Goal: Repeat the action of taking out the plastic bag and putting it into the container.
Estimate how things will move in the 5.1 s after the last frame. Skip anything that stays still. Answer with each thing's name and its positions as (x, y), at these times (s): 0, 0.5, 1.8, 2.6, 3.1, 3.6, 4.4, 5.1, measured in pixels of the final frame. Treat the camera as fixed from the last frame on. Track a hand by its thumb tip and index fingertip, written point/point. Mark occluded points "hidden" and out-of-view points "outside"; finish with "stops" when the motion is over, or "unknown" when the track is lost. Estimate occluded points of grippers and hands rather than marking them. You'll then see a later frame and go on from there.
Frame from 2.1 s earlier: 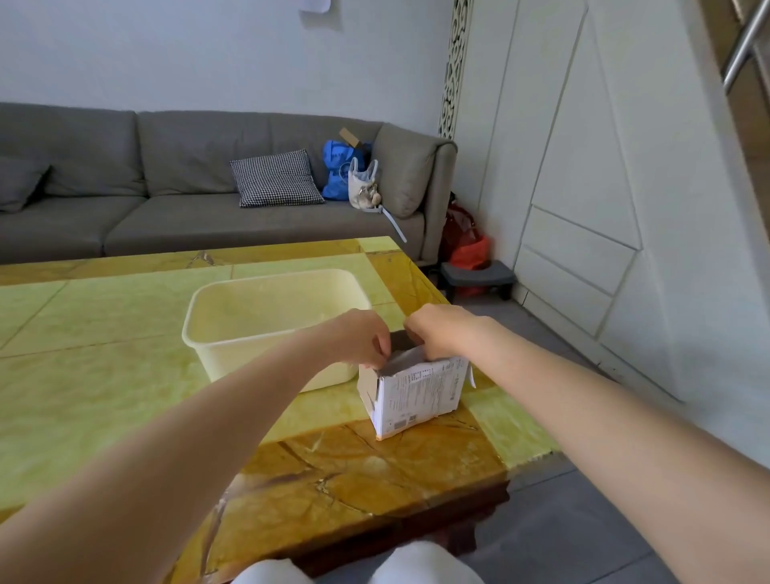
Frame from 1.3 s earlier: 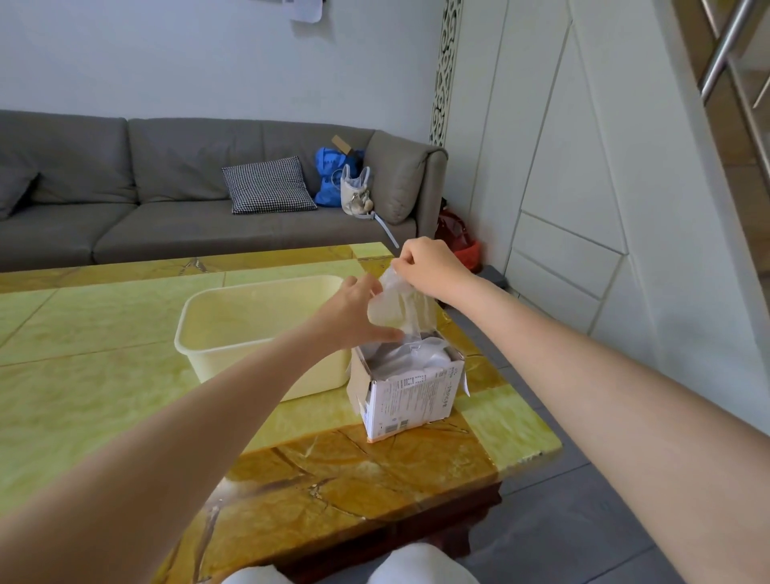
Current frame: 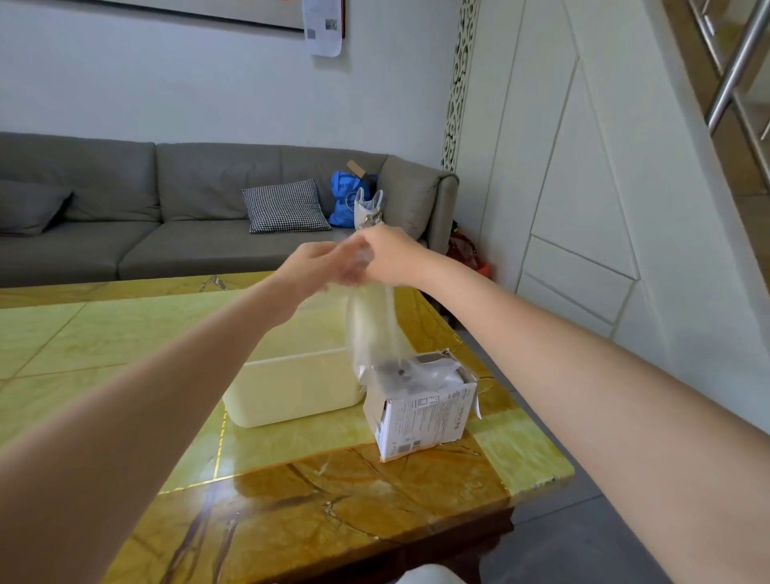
clear plastic glove: (373, 319) (372, 296) (315, 351) (303, 351) hidden hidden hidden hidden
clear plastic glove: hidden hidden hidden hidden hidden (418, 356) (388, 308) (353, 282)
left hand: (365, 237)/(363, 263) (332, 298)/(322, 313) (268, 371)/(291, 371) (269, 366)/(268, 366) (358, 339)/(372, 350) (399, 363)/(402, 331) (353, 277)/(356, 278) (323, 299)/(322, 302)
right hand: (349, 277)/(348, 257) (386, 248)/(401, 260) (328, 319)/(324, 310) (319, 361)/(324, 357) (410, 350)/(415, 349) (419, 331)/(427, 335) (366, 291)/(365, 250) (384, 219)/(374, 226)

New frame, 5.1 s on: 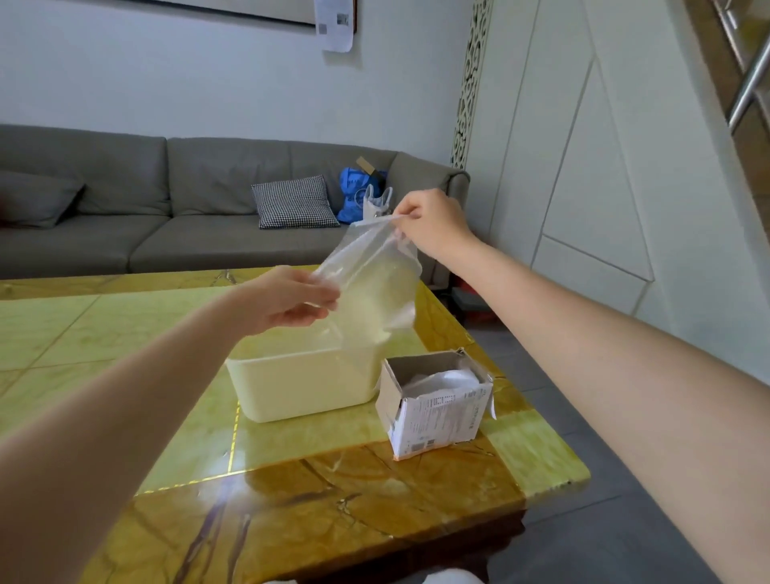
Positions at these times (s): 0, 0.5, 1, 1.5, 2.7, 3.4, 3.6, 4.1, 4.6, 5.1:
clear plastic glove: (371, 279) (285, 331) (314, 342) (333, 335) hidden hidden hidden hidden hidden hidden
clear plastic glove: hidden hidden hidden hidden hidden (444, 377) (433, 349) (395, 325) (375, 310) (341, 272)
left hand: (341, 296)/(340, 298) (249, 284)/(253, 270) (313, 333)/(325, 341) (298, 362)/(282, 361) (348, 321)/(356, 333) (398, 367)/(408, 372) (402, 367)/(409, 353) (348, 274)/(355, 276) (369, 261)/(365, 276) (245, 263)/(245, 259)
right hand: (403, 215)/(393, 223) (350, 300)/(347, 292) (362, 319)/(362, 295) (331, 299)/(327, 305) (395, 325)/(396, 333) (447, 353)/(439, 358) (439, 303)/(432, 311) (434, 298)/(426, 314) (356, 284)/(360, 270) (402, 217)/(388, 222)

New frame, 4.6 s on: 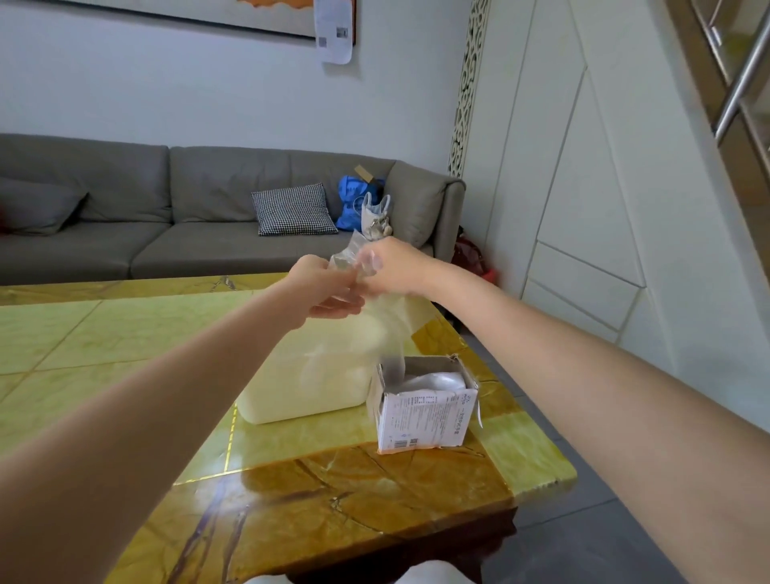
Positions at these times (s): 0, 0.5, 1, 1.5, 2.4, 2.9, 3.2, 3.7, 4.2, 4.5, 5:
clear plastic glove: (367, 313) (335, 277) (328, 339) (340, 346) hidden hidden hidden hidden hidden hidden hidden
clear plastic glove: hidden hidden hidden hidden hidden (437, 381) (423, 338) (410, 334) (392, 314) (395, 300) (360, 259)
left hand: (362, 266)/(358, 281) (243, 269)/(244, 265) (297, 351)/(318, 334) (302, 358)/(307, 351) (358, 308)/(364, 313) (395, 385)/(394, 382) (411, 368)/(401, 335) (366, 304)/(378, 308) (359, 281)/(367, 285) (368, 256)/(337, 246) (337, 277)/(342, 273)
right hand: (348, 288)/(353, 276) (394, 225)/(381, 230) (344, 309)/(341, 319) (329, 307)/(325, 312) (386, 327)/(390, 331) (434, 369)/(431, 369) (429, 295)/(435, 316) (427, 319)/(421, 323) (396, 282)/(394, 285) (411, 256)/(411, 264) (388, 200)/(396, 213)

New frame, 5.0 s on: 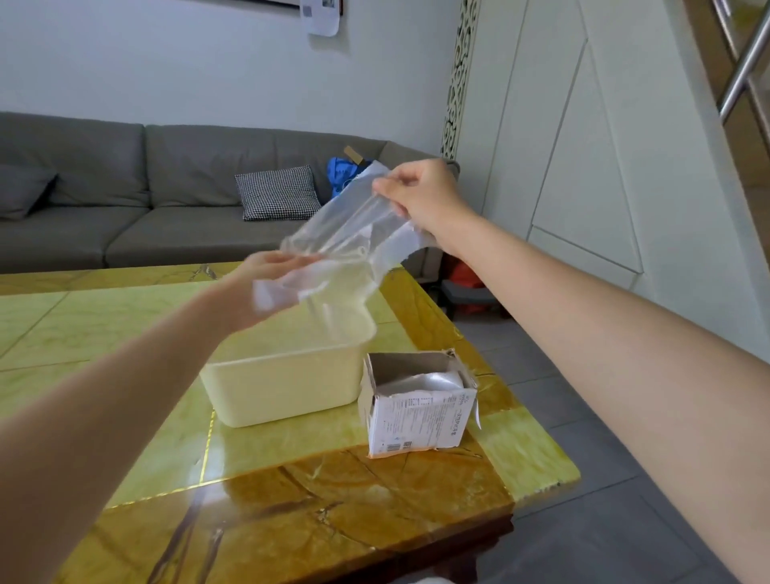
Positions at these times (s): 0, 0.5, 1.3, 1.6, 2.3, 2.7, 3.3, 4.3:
clear plastic glove: (346, 247) (288, 305) (318, 339) (292, 345) hidden hidden hidden hidden
left hand: (321, 267)/(326, 263) (258, 280)/(242, 263) (293, 351)/(287, 355) (247, 373)/(240, 378) (370, 328)/(367, 334) (381, 370)/(381, 371) (362, 313)/(367, 286) (345, 294)/(343, 285)
right hand: (377, 179)/(387, 194) (350, 270)/(341, 266) (323, 317)/(323, 324) (332, 358)/(341, 360) (391, 345)/(396, 349) (424, 369)/(427, 372) (416, 272)/(407, 283) (376, 264)/(410, 264)

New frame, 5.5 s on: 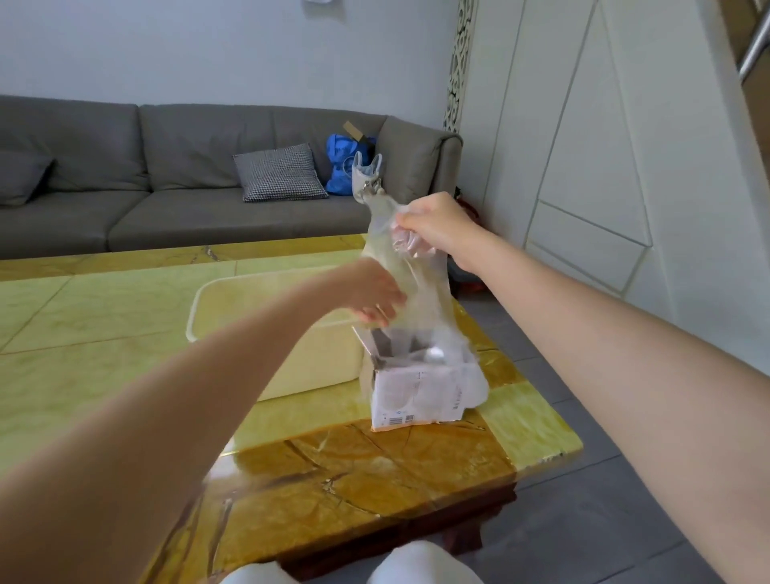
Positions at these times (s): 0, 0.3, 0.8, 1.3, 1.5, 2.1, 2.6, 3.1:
clear plastic glove: (403, 259) (319, 210) (297, 293) (245, 257) (258, 252) (304, 311) (298, 324) hidden
left hand: (397, 290)/(403, 300) (310, 170)/(336, 198) (243, 238)/(237, 231) (280, 220)/(263, 210) (261, 227)/(261, 221) (257, 342)/(274, 344) (261, 340)/(270, 344) (362, 310)/(371, 301)
right hand: (400, 224)/(400, 236) (308, 163)/(293, 171) (352, 264)/(347, 247) (286, 226)/(264, 201) (322, 254)/(295, 242) (331, 286)/(317, 285) (333, 327)/(332, 334) (401, 353)/(410, 332)

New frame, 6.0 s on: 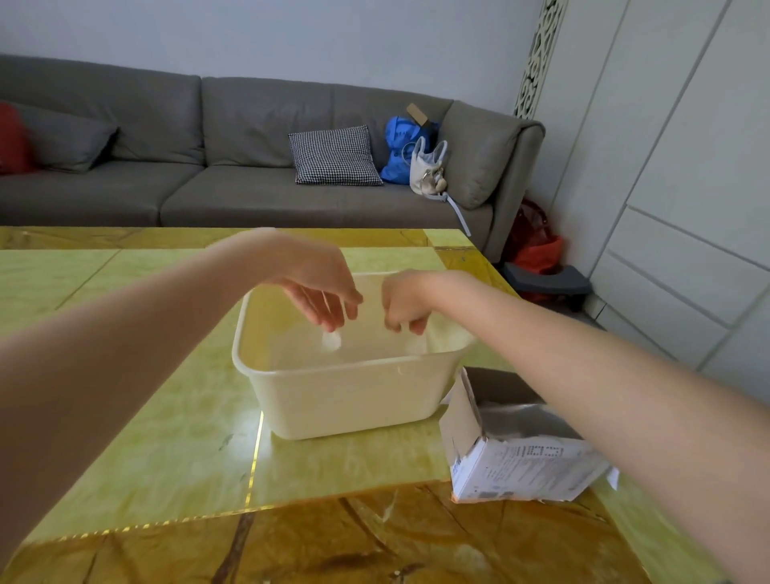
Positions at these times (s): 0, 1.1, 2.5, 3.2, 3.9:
clear plastic glove: hidden hidden (543, 413) (540, 351) (526, 327)
left hand: (362, 303)/(355, 319) (364, 345)/(356, 376) (495, 413)/(500, 406) (521, 320)/(500, 327) (490, 224)/(481, 221)
right hand: (391, 331)/(394, 325) (369, 359)/(360, 369) (544, 388)/(534, 380) (538, 273)/(541, 276) (494, 232)/(483, 207)

